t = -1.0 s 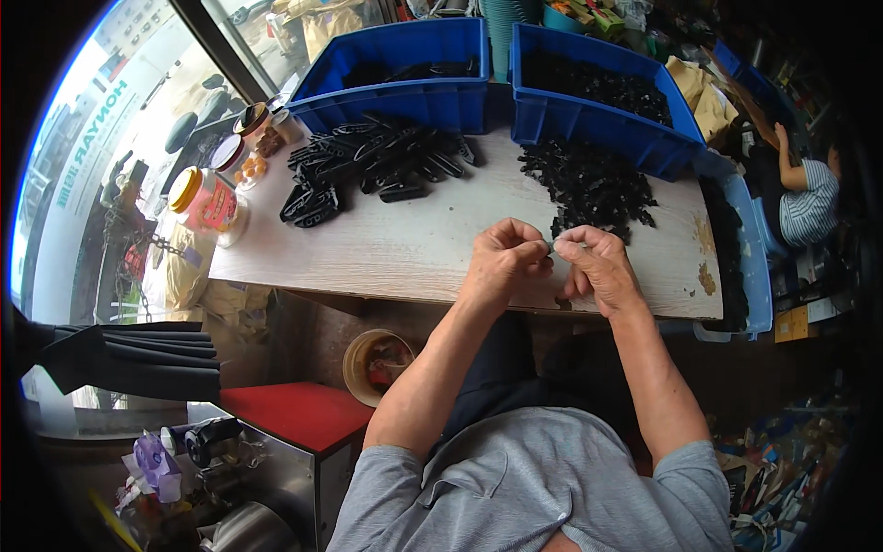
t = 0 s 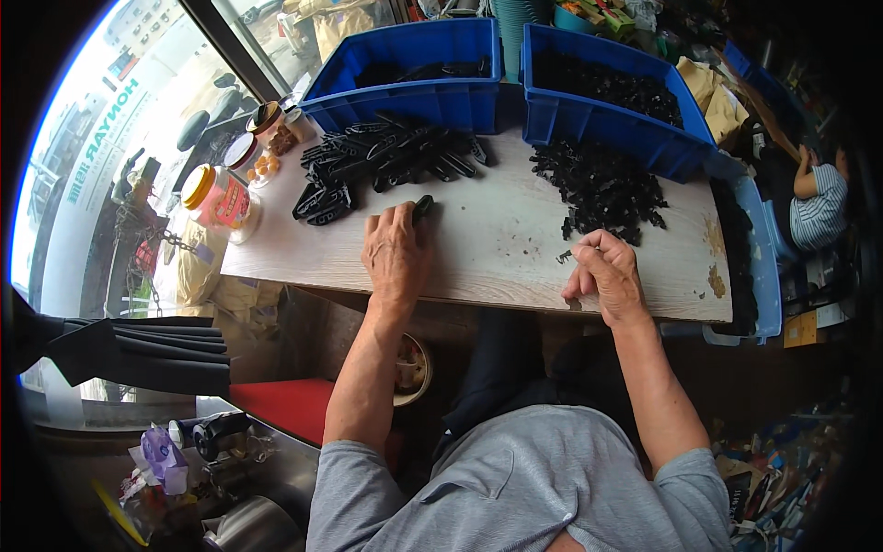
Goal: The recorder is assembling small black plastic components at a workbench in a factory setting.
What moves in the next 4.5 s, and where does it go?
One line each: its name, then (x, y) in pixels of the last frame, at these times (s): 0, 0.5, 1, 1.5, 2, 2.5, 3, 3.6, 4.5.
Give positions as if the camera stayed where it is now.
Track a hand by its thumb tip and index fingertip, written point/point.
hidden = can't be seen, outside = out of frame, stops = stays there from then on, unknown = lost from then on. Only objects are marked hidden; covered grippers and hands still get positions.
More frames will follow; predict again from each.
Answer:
black oblong plastic housing: (421, 210) (419, 220) (521, 253) (554, 262) (554, 265) (563, 269) (592, 261) hidden hidden
small black plastic clip: hidden hidden hidden hidden hidden hidden hidden (553, 225) (580, 250)
left hand: (423, 222)/(414, 210) (422, 226)/(409, 220) (532, 261)/(523, 247) (563, 272)/(562, 251) (566, 266)/(568, 253) (549, 260)/(553, 257) (559, 252)/(553, 239) (545, 238)/(547, 228) (575, 249)/(575, 254)
right hand: (579, 247)/(579, 254) (582, 248)/(581, 255) (583, 243)/(579, 245) (581, 251)/(579, 249) (577, 251)/(577, 249) (565, 255)/(571, 274) (610, 250)/(615, 274) (671, 232)/(663, 236) (588, 248)/(585, 246)

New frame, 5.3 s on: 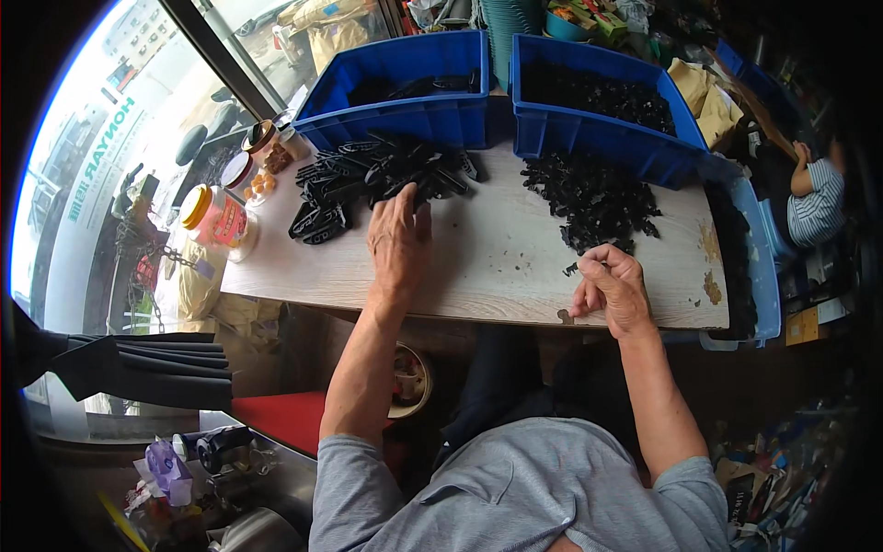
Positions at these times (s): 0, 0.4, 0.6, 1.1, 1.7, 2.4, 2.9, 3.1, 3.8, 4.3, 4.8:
black oblong plastic housing: hidden (444, 226) (457, 234) (476, 242) (492, 241) (534, 266) (566, 272) (564, 272) (585, 278) (716, 235) hidden
left hand: (421, 208)/(415, 190) (437, 239)/(428, 224) (447, 248)/(439, 232) (466, 256)/(460, 240) (502, 269)/(501, 248) (538, 274)/(532, 262) (582, 278)/(575, 267) (576, 270)/(574, 268) (566, 273)/(571, 270) (553, 248)/(561, 236) (528, 256)/(541, 228)
right hand: (584, 261)/(583, 267) (586, 260)/(584, 267) (586, 261)/(585, 267) (582, 265)/(581, 265) (584, 264)/(582, 266) (591, 260)/(588, 259) (591, 262)/(588, 260) (589, 262)/(585, 260) (586, 271)/(595, 291) (730, 239)/(717, 258) (661, 245)/(656, 254)

